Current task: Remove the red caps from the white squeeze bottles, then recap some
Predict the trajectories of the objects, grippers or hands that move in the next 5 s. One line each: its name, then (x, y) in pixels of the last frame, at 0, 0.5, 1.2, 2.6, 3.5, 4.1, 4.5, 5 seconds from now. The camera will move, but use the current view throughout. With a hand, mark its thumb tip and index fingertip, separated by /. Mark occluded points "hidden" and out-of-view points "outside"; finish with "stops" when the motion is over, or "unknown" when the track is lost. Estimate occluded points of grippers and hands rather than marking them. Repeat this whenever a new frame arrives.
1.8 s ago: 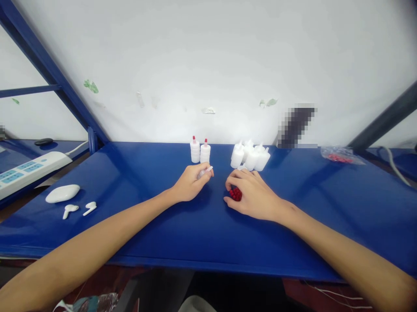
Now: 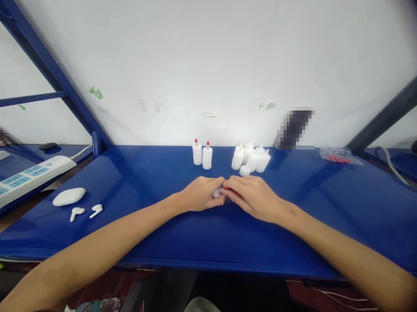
white squeeze bottle: (216, 192) (214, 191) (212, 188) (219, 190) (220, 190) (221, 189) (216, 185) (216, 181)
left hand: (225, 195)/(220, 194) (219, 191)/(222, 191) (220, 191)/(222, 188) (231, 196)/(233, 174) (224, 182)/(229, 181) (230, 194)/(230, 189) (219, 186)/(228, 181) (219, 181)/(225, 183)
right hand: (226, 193)/(226, 195) (247, 175)/(254, 188) (260, 186)/(272, 195) (233, 192)/(238, 191) (254, 162)/(253, 160) (231, 190)/(241, 199) (255, 170)/(268, 181) (240, 176)/(248, 184)

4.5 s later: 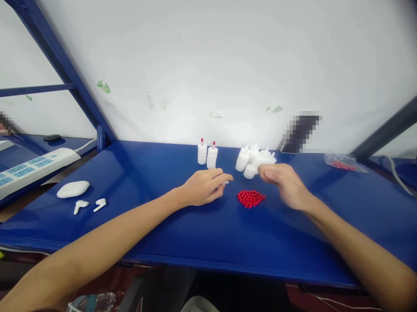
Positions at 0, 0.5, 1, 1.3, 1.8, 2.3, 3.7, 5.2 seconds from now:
white squeeze bottle: (220, 185) (220, 180) (217, 182) (217, 182) (216, 182) (220, 187) (229, 188) (273, 154)
left hand: (223, 186)/(232, 181) (223, 181)/(229, 182) (220, 183)/(226, 185) (220, 183)/(227, 184) (219, 183)/(226, 184) (229, 190)/(235, 179) (232, 189)/(237, 187) (231, 191)/(219, 195)
right hand: (262, 171)/(274, 183) (243, 177)/(251, 185) (245, 178)/(247, 184) (245, 179)/(245, 183) (240, 186)/(236, 189) (235, 185)/(237, 188) (250, 173)/(244, 172) (268, 158)/(267, 152)

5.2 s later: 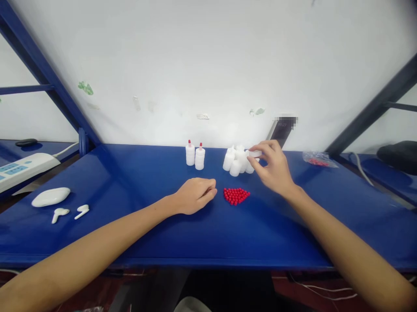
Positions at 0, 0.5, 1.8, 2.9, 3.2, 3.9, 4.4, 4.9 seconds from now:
white squeeze bottle: (255, 154) (249, 162) stops
white squeeze bottle: (199, 158) (199, 158) (199, 158) (199, 158) (199, 158) (199, 158) (200, 157) (209, 169)
small red cap: (201, 145) (201, 145) (201, 145) (201, 145) (201, 145) (201, 145) (201, 144) (210, 154)
left hand: (218, 190)/(206, 195) (220, 196)/(209, 198) (222, 195)/(217, 193) (220, 189)/(224, 189) (221, 192)/(224, 190) (221, 192)/(224, 190) (199, 161)/(195, 147) (212, 166)/(209, 159)
right hand: (251, 157)/(250, 152) (242, 159)/(240, 157) (241, 166)/(240, 165) (239, 173)/(238, 177) stops

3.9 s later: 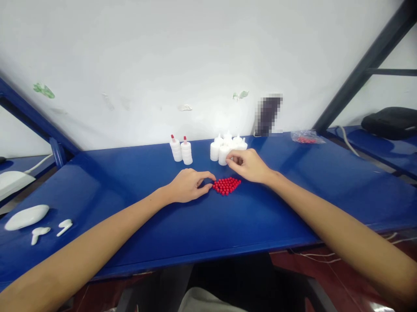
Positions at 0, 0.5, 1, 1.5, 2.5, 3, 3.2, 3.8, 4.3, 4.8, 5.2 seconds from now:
white squeeze bottle: (186, 153) (186, 152) (197, 163) (203, 168) (204, 180) (207, 178) (208, 180) (206, 181) (203, 179) stops
small red cap: (185, 138) (184, 138) (195, 147) (203, 156) (211, 176) (224, 176) (229, 176) (241, 176) stops
left hand: (211, 185)/(214, 182) (185, 156)/(179, 143) (199, 160)/(195, 153) (205, 169)/(204, 159) (210, 182)/(206, 184) (213, 186)/(214, 177) (213, 192)/(215, 179) (214, 191)/(213, 180) (208, 184)/(211, 178) stops
right hand: (228, 161)/(227, 166) (228, 162)/(228, 167) (227, 163)/(227, 167) (225, 163)/(224, 166) (212, 177)/(215, 181) (230, 159)/(238, 168) (233, 167)/(238, 171) (247, 179)/(242, 179) (247, 183)/(242, 181) (244, 185)/(244, 183) (244, 179)/(242, 181)

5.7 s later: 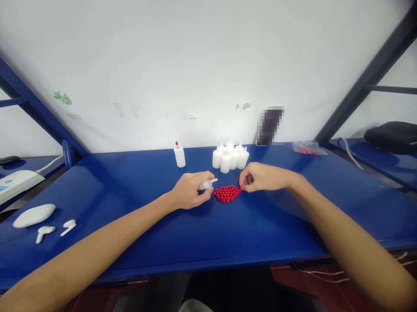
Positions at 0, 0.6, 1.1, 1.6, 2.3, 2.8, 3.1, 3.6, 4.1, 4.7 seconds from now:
white squeeze bottle: (205, 184) (206, 184) (207, 184) (207, 184) (207, 185) (203, 174) (208, 186) (206, 184) stops
white squeeze bottle: hidden hidden hidden hidden (213, 183) (234, 171) stops
small red cap: hidden hidden hidden hidden hidden (212, 168) (219, 181) hidden hidden (240, 190)
left hand: (211, 189)/(213, 183) (212, 189)/(214, 183) (212, 189)/(214, 183) (212, 189)/(215, 182) (218, 191)/(218, 175) (213, 176)/(211, 175) (214, 188)/(213, 184) (210, 184)/(213, 181) stops
right hand: (246, 191)/(244, 192) (244, 195)/(243, 193) (244, 194)/(242, 194) (239, 193)/(243, 194) (218, 182)/(222, 186) (237, 168)/(241, 170) (217, 188)/(220, 185) (233, 172)/(244, 181) (239, 189)/(252, 190) (244, 193)/(247, 195)

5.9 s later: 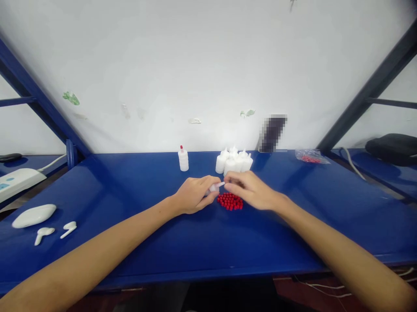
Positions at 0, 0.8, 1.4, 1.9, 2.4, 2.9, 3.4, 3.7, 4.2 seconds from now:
white squeeze bottle: (214, 187) (204, 179) (212, 188) stops
small red cap: hidden (211, 174) (222, 184) (230, 187) (238, 190) (246, 192) (244, 194) (243, 195) hidden
left hand: (216, 192)/(218, 186) (209, 177)/(214, 181) (220, 196)/(219, 187) (217, 189)/(219, 187) stops
right hand: (225, 186)/(229, 190) (238, 167)/(247, 175) (219, 189)/(224, 188) (237, 176)/(247, 186) (242, 192)/(258, 196) (252, 197)/(254, 199) (249, 196)/(249, 198) (247, 198)/(248, 198) (243, 201)/(249, 195)

